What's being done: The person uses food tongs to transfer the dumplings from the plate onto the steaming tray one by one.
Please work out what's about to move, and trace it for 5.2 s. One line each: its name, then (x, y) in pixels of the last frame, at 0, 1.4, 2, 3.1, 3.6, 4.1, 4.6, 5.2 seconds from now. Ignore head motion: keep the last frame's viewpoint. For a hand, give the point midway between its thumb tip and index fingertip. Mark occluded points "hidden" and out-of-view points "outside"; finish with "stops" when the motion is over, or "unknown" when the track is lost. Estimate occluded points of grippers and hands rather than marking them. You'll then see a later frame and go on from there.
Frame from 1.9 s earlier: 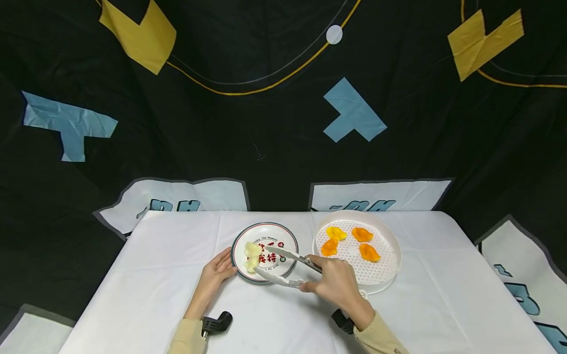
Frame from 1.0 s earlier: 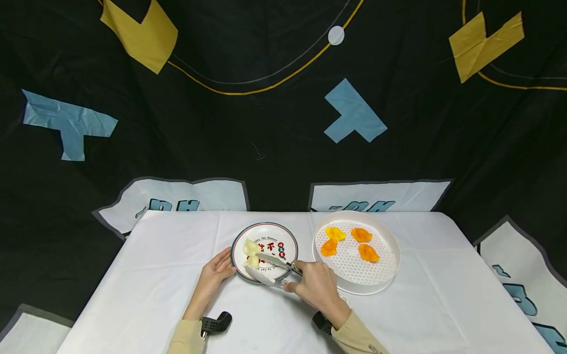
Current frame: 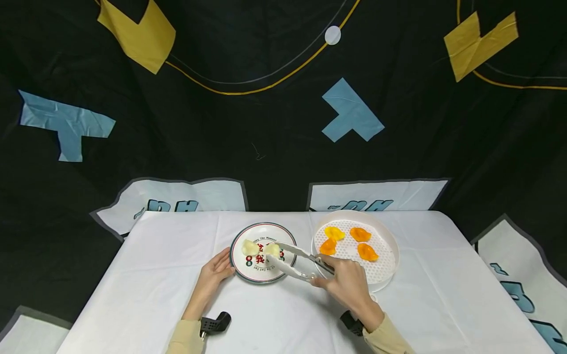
metal food tongs: (299, 264) (366, 258) (370, 259) (355, 259) (338, 252) (311, 251) (283, 258) (269, 258)
pale cream dumpling: (272, 252) (342, 242) (346, 244) (344, 253) stops
right hand: (307, 267) (375, 265) (376, 266) (364, 265) (344, 258) (318, 257) (292, 262) (276, 260)

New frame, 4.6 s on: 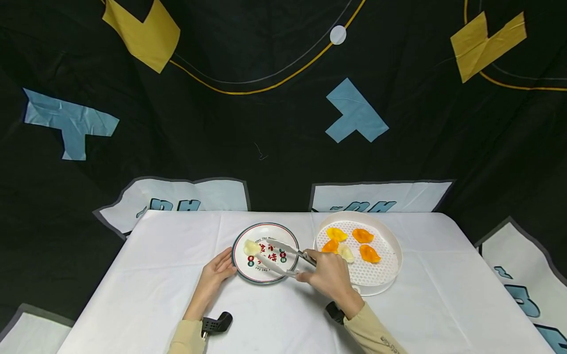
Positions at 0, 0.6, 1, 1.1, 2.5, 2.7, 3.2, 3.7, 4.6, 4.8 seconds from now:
metal food tongs: (285, 259) (271, 259) (270, 258) (270, 258) (342, 255) (353, 256) (368, 265) stops
pale cream dumpling: (252, 248) (252, 248) (253, 248) (253, 248) (317, 238) (328, 240) (342, 251) (343, 258) (339, 262) (338, 263)
right hand: (294, 263) (278, 261) (276, 259) (277, 259) (347, 260) (359, 263) (377, 271) stops

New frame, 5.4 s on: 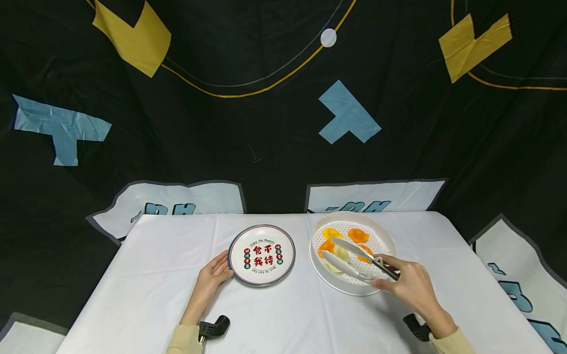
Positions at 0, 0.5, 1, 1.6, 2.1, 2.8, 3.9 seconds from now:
metal food tongs: (356, 261) (339, 262) (320, 262) (302, 268) (294, 272) (290, 278) (291, 280)
right hand: (366, 266) (348, 267) (329, 269) (313, 273) (303, 281) (297, 289) (298, 287)

